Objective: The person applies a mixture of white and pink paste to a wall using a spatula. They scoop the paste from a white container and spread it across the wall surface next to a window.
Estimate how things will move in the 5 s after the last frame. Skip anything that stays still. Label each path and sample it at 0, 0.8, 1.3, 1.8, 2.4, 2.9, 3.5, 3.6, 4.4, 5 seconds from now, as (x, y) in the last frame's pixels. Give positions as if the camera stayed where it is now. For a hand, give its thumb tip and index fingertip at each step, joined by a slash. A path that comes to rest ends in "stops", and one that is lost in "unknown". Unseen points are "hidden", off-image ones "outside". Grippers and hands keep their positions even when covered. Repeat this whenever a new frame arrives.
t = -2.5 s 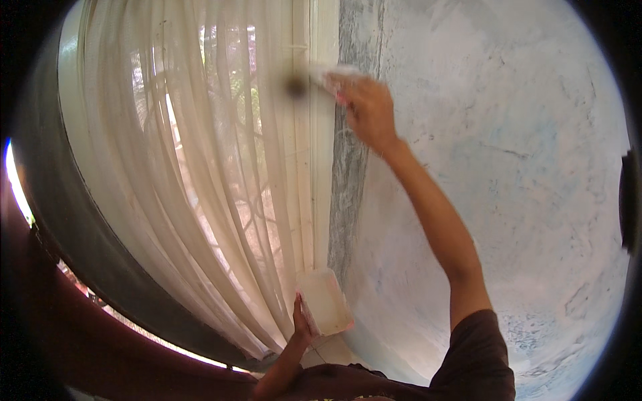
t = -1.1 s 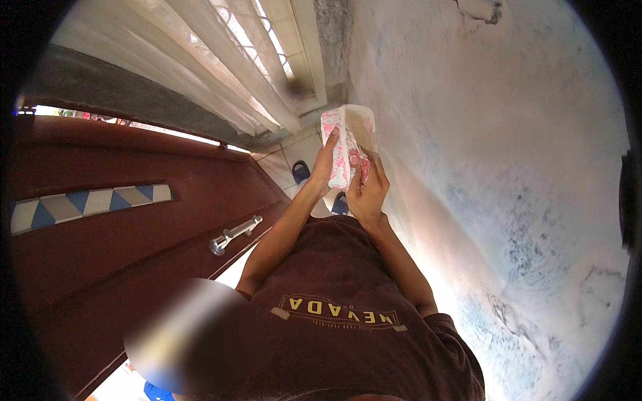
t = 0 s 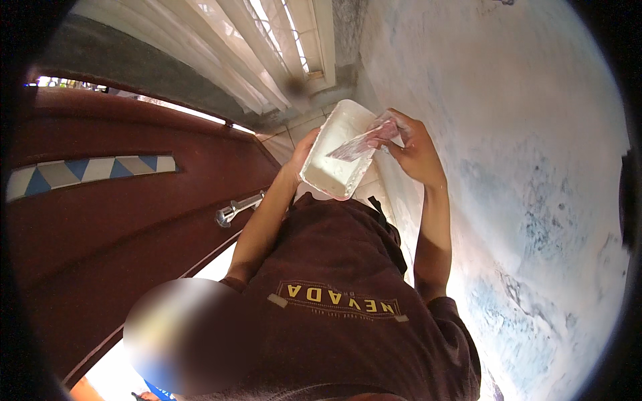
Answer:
white and pink plastic tub of paste: (339, 150) (361, 175) (328, 101) (302, 24) (294, 27) (305, 37) (295, 28) (293, 27) (307, 43) (300, 38)
red plastic spatula: (365, 140) (392, 93) (421, 66) hidden hidden hidden hidden hidden hidden hidden
left hand: (319, 126)/(342, 128) (357, 156)/(363, 160) (300, 92)/(334, 82) (265, 22)/(300, 10) (262, 22)/(297, 13) (273, 33)/(299, 25) (260, 27)/(290, 15) (259, 25)/(290, 13) (273, 39)/(297, 30) (268, 34)/(293, 25)
right hand: (380, 139)/(375, 121) (402, 101)/(406, 91) (440, 70)/(439, 56) unknown

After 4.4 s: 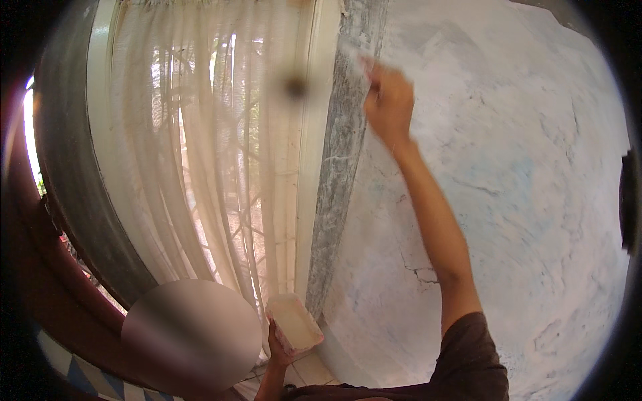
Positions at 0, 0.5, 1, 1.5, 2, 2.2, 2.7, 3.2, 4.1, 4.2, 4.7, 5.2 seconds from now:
white and pink plastic tub of paste: (295, 324) (291, 322) (294, 324) (290, 322) (283, 325) (285, 323) (287, 327) (287, 325) (281, 322) (282, 322) (294, 326) (287, 328)
red plastic spatula: (363, 62) (348, 11) (345, 91) (362, 26) (373, 31) (369, 13) (341, 88) (364, 81) (372, 31) (361, 27) (334, 152) (361, 83)
right hand: (370, 89)/(358, 67) (364, 30)/(352, 15) (354, 103)/(349, 91) (373, 20)/(371, 18) (383, 22)/(381, 15) (370, 8)/(368, 1) (343, 112)/(333, 87) (379, 73)/(372, 72) (380, 27)/(376, 22) (368, 29)/(365, 25) (335, 174)/(324, 153) (380, 74)/(370, 69)

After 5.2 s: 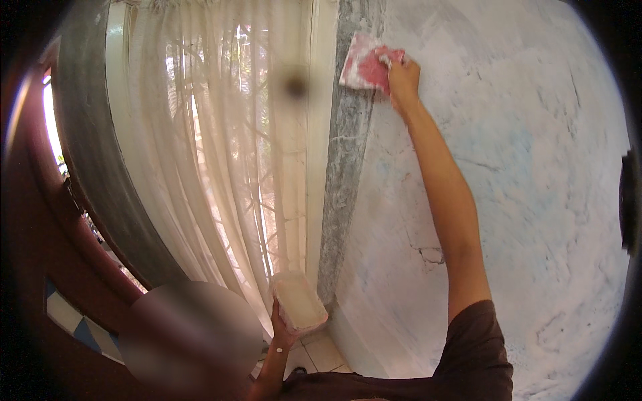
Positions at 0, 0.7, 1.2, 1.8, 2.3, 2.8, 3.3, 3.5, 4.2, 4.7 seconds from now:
white and pink plastic tub of paste: (298, 304) (296, 291) (304, 297) (307, 305) (305, 302) (298, 297) (304, 294) (314, 302) (361, 329) (375, 351)
red plastic spatula: (369, 65) (351, 7) (352, 58) (351, 142) (354, 102) outside (353, 213) (334, 295) (372, 342) (393, 368)
left hand: (276, 297)/(296, 287) (276, 299)/(287, 280) (280, 290)/(301, 282) (285, 298)/(308, 290) (282, 297)/(302, 288) (274, 293)/(294, 282) (279, 286)/(304, 275) (292, 299)/(308, 293) (350, 324)/(358, 324) (369, 348)/(371, 343)
right hand: (387, 56)/(377, 52) (361, 13)/(358, 7) (360, 73)/(348, 62) (355, 159)/(343, 143) (365, 111)/(357, 97) outside (362, 204)/(360, 202) (339, 292)/(338, 289) (373, 343)/(375, 338) (395, 370)/(394, 364)

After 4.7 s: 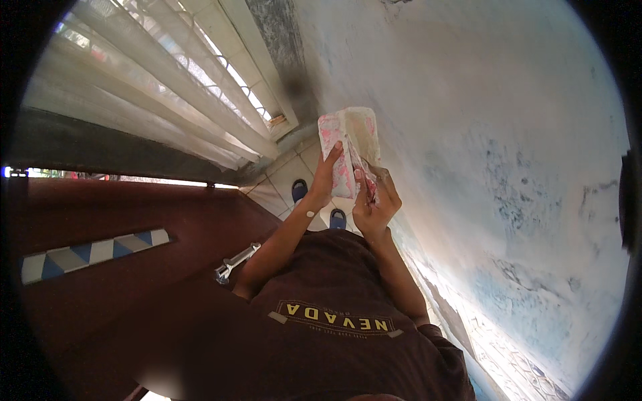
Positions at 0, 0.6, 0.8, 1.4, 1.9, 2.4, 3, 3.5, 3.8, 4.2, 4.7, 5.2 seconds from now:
white and pink plastic tub of paste: (348, 148) (352, 171) (339, 176) (313, 162) (288, 106) (226, 16) outside outside outside outside outside outside
red plastic spatula: (363, 172) (375, 183) (387, 174) (377, 170) (374, 155) outside hidden hidden hidden hidden hidden hidden
left hand: (336, 144)/(344, 139) (348, 163)/(341, 155) (335, 166)/(330, 164) (293, 155)/(308, 147) (250, 104)/(283, 88) (182, 14)/outside outside outside outside outside outside outside
right hand: (367, 175)/(364, 167) (383, 193)/(383, 182) (402, 180)/(404, 175) (384, 180)/(386, 168) (390, 165)/(393, 156) outside unknown

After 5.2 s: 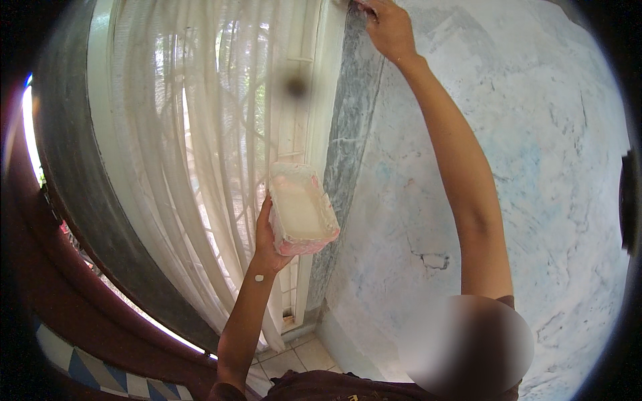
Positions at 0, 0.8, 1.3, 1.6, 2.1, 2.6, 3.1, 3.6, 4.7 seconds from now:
white and pink plastic tub of paste: (303, 210) (311, 238) (304, 260) (306, 258) (306, 259) (310, 260) (310, 259) (312, 257) (312, 272)
red plastic spatula: (362, 7) (337, 148) (355, 66) (361, 28) (350, 61) (341, 132) (349, 74) (357, 13) (312, 168)
left hand: (271, 194)/(304, 184) (279, 227)/(306, 218) (274, 251)/(297, 242) (276, 249)/(300, 240) (277, 248)/(300, 239) (280, 250)/(303, 241) (282, 247)/(310, 237) (284, 245)/(310, 234) (283, 263)/(304, 254)
right hand: (367, 12)/(362, 3) (348, 168)/(333, 148) (366, 81)/(358, 64) (371, 42)/(364, 30) (368, 83)/(357, 62) (357, 146)/(339, 129) outside (357, 6)/outside (319, 188)/(305, 165)

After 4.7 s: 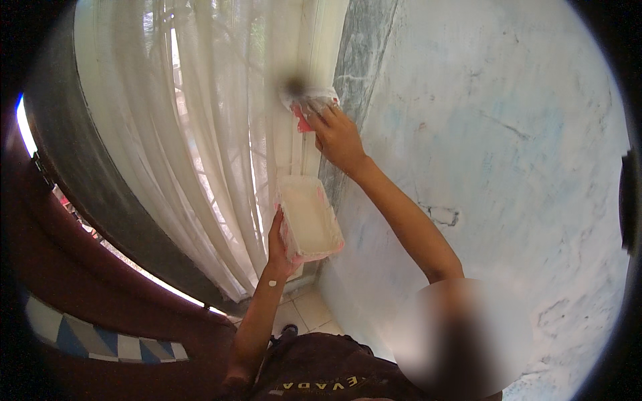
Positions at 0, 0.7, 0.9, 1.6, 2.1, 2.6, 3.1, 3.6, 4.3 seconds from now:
white and pink plastic tub of paste: (310, 220) (302, 270) (308, 277) (330, 307) (336, 315) (327, 268) (307, 249) stops
red plastic spatula: (312, 106) (323, 205) (346, 244) (371, 322) (395, 321) (414, 211) outside outside (361, 12)
left hand: (279, 209)/(302, 200) (281, 262)/(295, 256) (291, 271)/(303, 264) (336, 310)/(334, 303) (317, 312)/(335, 304) (303, 265)/(320, 257) (282, 245)/(296, 236) (282, 242)/(299, 236) (285, 246)/(305, 240)
right hand: (319, 128)/(303, 102) (320, 218)/(315, 205) (349, 251)/(348, 246) (378, 329)/(377, 322) (399, 328)/(397, 324) (419, 216)/(417, 208) outside outside (364, 33)/(353, 6)

